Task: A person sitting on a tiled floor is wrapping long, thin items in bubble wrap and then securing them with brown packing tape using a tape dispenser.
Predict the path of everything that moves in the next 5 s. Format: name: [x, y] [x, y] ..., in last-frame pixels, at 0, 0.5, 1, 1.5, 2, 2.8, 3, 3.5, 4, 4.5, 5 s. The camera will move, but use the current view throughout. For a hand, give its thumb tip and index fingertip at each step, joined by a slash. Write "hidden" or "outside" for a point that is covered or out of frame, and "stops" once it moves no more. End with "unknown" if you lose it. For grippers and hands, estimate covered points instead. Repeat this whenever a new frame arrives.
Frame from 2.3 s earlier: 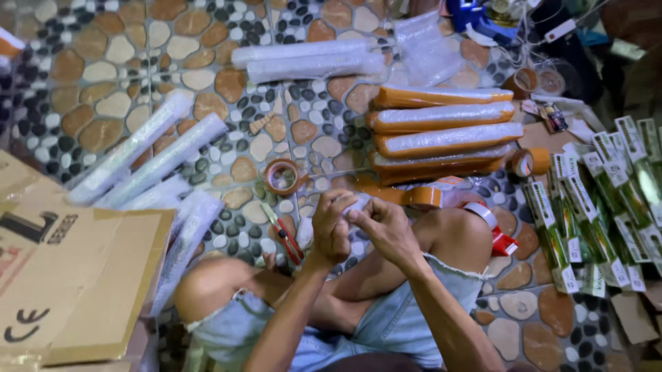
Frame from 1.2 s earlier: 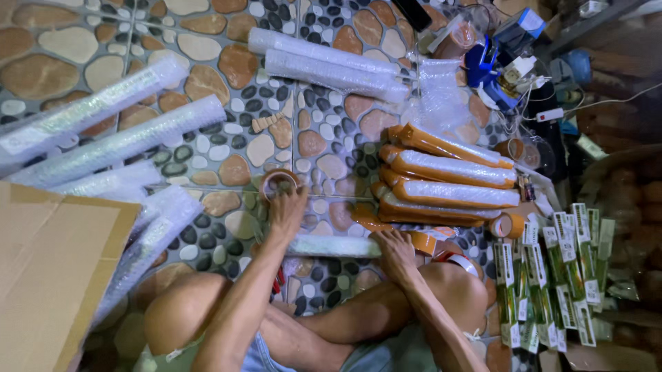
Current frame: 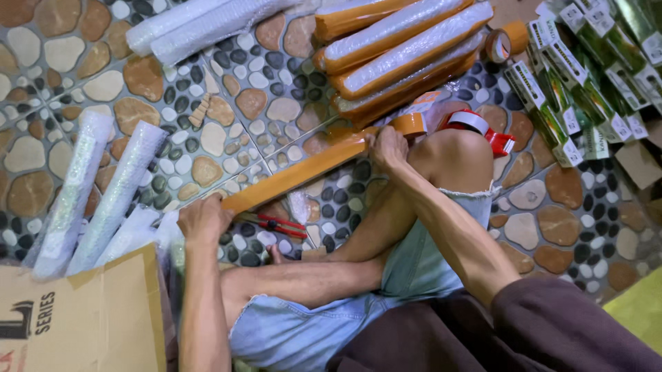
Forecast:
bubble-wrapped long package: [299, 175] [300, 177] [297, 176] [291, 169] [282, 183] [229, 160] [233, 165] [269, 120] [315, 171] stops
brown packing tape roll: [205, 215] [212, 212] [213, 238] [248, 184] [295, 171] [326, 171] [328, 179] [263, 258] [224, 210] [215, 218] [223, 219]
left hand: [234, 215]/[224, 204] [242, 199]/[243, 200] [209, 234]/[197, 194] [231, 188]/[224, 176] [213, 166]/[266, 132] [123, 168]/[162, 155] [194, 154]/[211, 153] [293, 155]/[274, 150] [250, 204]/[236, 197] [258, 192]/[232, 202] [246, 201]/[237, 200]
right hand: [367, 141]/[377, 146] [362, 142]/[370, 145] [347, 138]/[350, 148] [318, 163]/[316, 159] [324, 161]/[319, 173] [298, 178]/[321, 166] [306, 185]/[327, 174] [317, 205]/[303, 177] [318, 188]/[308, 161] [328, 176]/[320, 159] [310, 235]/[304, 226]

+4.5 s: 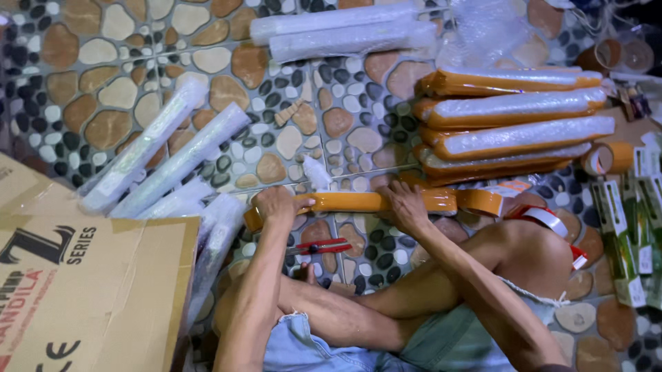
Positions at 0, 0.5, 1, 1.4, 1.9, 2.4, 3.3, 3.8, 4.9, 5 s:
bubble-wrapped long package: [378, 202] [376, 205] [376, 205] [376, 198] [383, 218] [529, 141] [533, 104] stops
bubble-wrapped long package: [216, 251] [216, 251] [216, 251] [216, 251] [216, 251] [216, 251] [216, 251] [216, 213] [404, 203] [403, 194]
brown packing tape roll: [261, 215] [262, 219] [259, 224] [262, 191] [267, 198] stops
red utility knife: [321, 247] [331, 246] [304, 218] [322, 237] [322, 237] [322, 237] [335, 249] [319, 247] stops
small bubble wrap scrap: [317, 173] [317, 173] [317, 173] [317, 173] [317, 173] [248, 181] [389, 238] [592, 318] stops
left hand: [313, 207]/[284, 207] [297, 210]/[287, 204] [296, 203]/[289, 201] [286, 178]/[271, 171] [332, 197]/[321, 188] [259, 191]/[260, 190] [329, 259]/[319, 239] [230, 236]/[199, 218] [407, 243]/[383, 195] [384, 240]/[378, 190]
right hand: [382, 214]/[381, 195] [345, 266]/[342, 253] [312, 244]/[309, 214] [384, 223]/[382, 193] [393, 228]/[386, 218] [530, 155]/[524, 134] [407, 244]/[401, 229] [620, 262]/[638, 248] [408, 218]/[413, 205] [408, 213]/[416, 191]

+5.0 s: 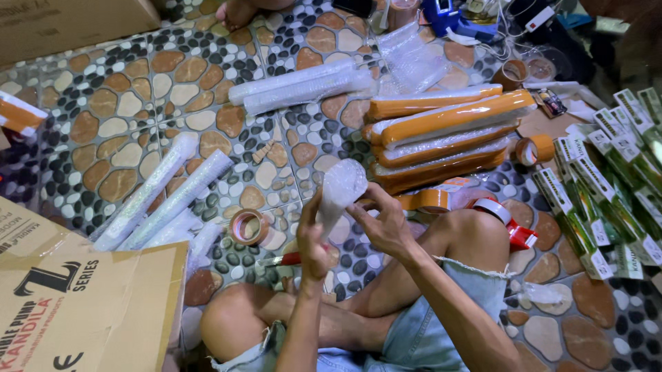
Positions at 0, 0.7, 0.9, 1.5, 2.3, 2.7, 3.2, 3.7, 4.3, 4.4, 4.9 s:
bubble-wrapped long package: [338, 195] [306, 214] [304, 215] [316, 226] [311, 224] [312, 231] [317, 229] [319, 232] [299, 231] [306, 238] [315, 232]
red tape dispenser: [504, 222] [504, 222] [504, 222] [504, 222] [504, 222] [510, 219] [517, 221] [518, 207] [518, 207] [518, 207] [512, 217]
left hand: [326, 233]/[321, 197] [313, 219]/[311, 212] [300, 222]/[303, 201] [303, 232]/[308, 195] [299, 206]/[286, 197] [291, 220]/[291, 215] [301, 218]/[300, 205] [324, 226]/[306, 208] [298, 228]/[299, 224] [288, 232]/[289, 230] [300, 219]/[302, 212]
right hand: [348, 211]/[351, 193] [320, 221]/[319, 208] [316, 221]/[312, 220] [317, 217]/[319, 223] [526, 256]/[550, 232] [505, 245]/[525, 245] [534, 257]/[536, 265] [360, 232]/[368, 233] [320, 236]/[324, 222] [364, 241]/[366, 229] [526, 234]/[523, 237]

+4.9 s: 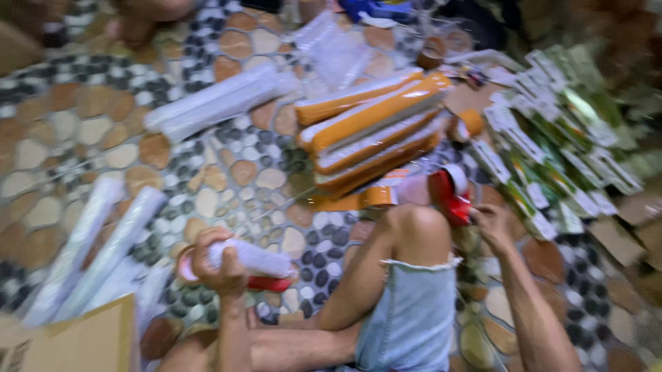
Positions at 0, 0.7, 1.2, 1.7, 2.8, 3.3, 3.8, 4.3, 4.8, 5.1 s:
bubble-wrapped long package: [250, 259] [243, 262] [249, 265] [215, 270] [259, 245] [254, 239] [266, 236] [265, 249] stops
left hand: [229, 252]/[229, 244] [193, 256]/[232, 243] [209, 276]/[244, 244] [183, 247]/[173, 248] [256, 246]/[269, 241] [254, 245]/[259, 230] [253, 247]/[263, 220] [221, 249]/[230, 237] [258, 245]/[238, 235] [265, 244]/[254, 240]
right hand: [466, 207]/[465, 209] [479, 235]/[488, 235] [238, 256]/[251, 252] [281, 286]/[284, 288] [278, 252]/[277, 229] [265, 249]/[270, 239] [274, 256]/[272, 250] [472, 194]/[472, 190] [498, 225]/[493, 227] [493, 220]/[504, 229]

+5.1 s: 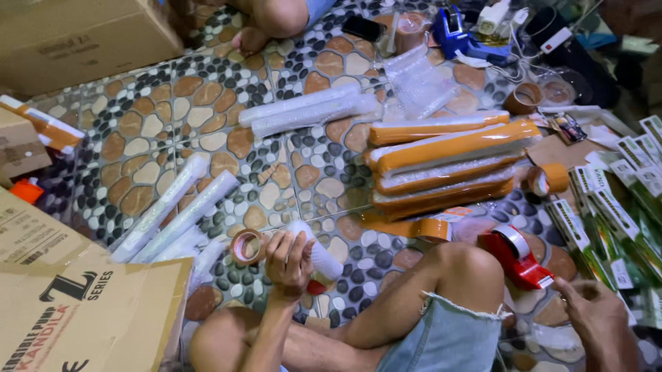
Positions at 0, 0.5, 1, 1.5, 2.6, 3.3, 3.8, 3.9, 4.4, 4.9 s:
bubble-wrapped long package: [314, 251] [305, 248] [301, 264] [325, 239] [304, 253] stops
brown packing tape roll: [248, 247] [248, 247] [248, 247] [243, 247] [284, 267] [291, 277] [296, 275] [296, 277] [301, 272] [292, 274]
left hand: [312, 247]/[304, 241] [313, 252]/[297, 257] [285, 242]/[271, 238] [263, 248]/[266, 257] [311, 297]/[296, 305] [318, 309]/[302, 317] [314, 310]/[308, 309] [316, 310]/[310, 303] [319, 306]/[313, 302] [311, 307]/[308, 305]
right hand: [556, 287]/[568, 300] [311, 251]/[329, 256] [320, 294]/[329, 265] [369, 257]/[360, 235] [312, 282]/[312, 247] [319, 295]/[327, 259] [329, 300]/[341, 269] [334, 292]/[345, 270] [344, 302]/[340, 294] [331, 278]/[339, 263]

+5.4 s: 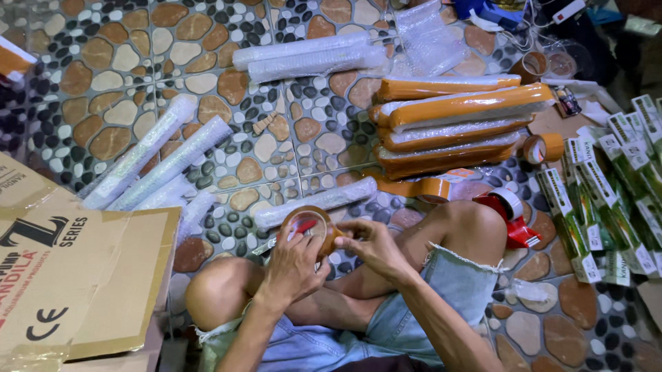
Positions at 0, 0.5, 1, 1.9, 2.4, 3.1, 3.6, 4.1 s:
bubble-wrapped long package: [316, 203] [317, 205] [318, 206] [319, 194] [305, 174] [268, 138] [256, 171] [263, 133]
brown packing tape roll: [308, 231] [211, 230] [225, 225] [244, 242] [299, 192] [294, 157] [335, 200] [316, 232]
left hand: [330, 266]/[321, 257] [242, 234]/[231, 227] [257, 218]/[256, 224] [244, 229]/[250, 207] [296, 181]/[289, 168] [244, 114]/[265, 119] [188, 153]/[213, 157] [285, 148]/[281, 152]
right hand: [334, 247]/[337, 231] [388, 177]/[396, 179] [377, 187]/[391, 188] [395, 187]/[386, 168] [322, 209]/[326, 201] [288, 173]/[289, 167] [326, 192]/[337, 187] [309, 226]/[312, 239]

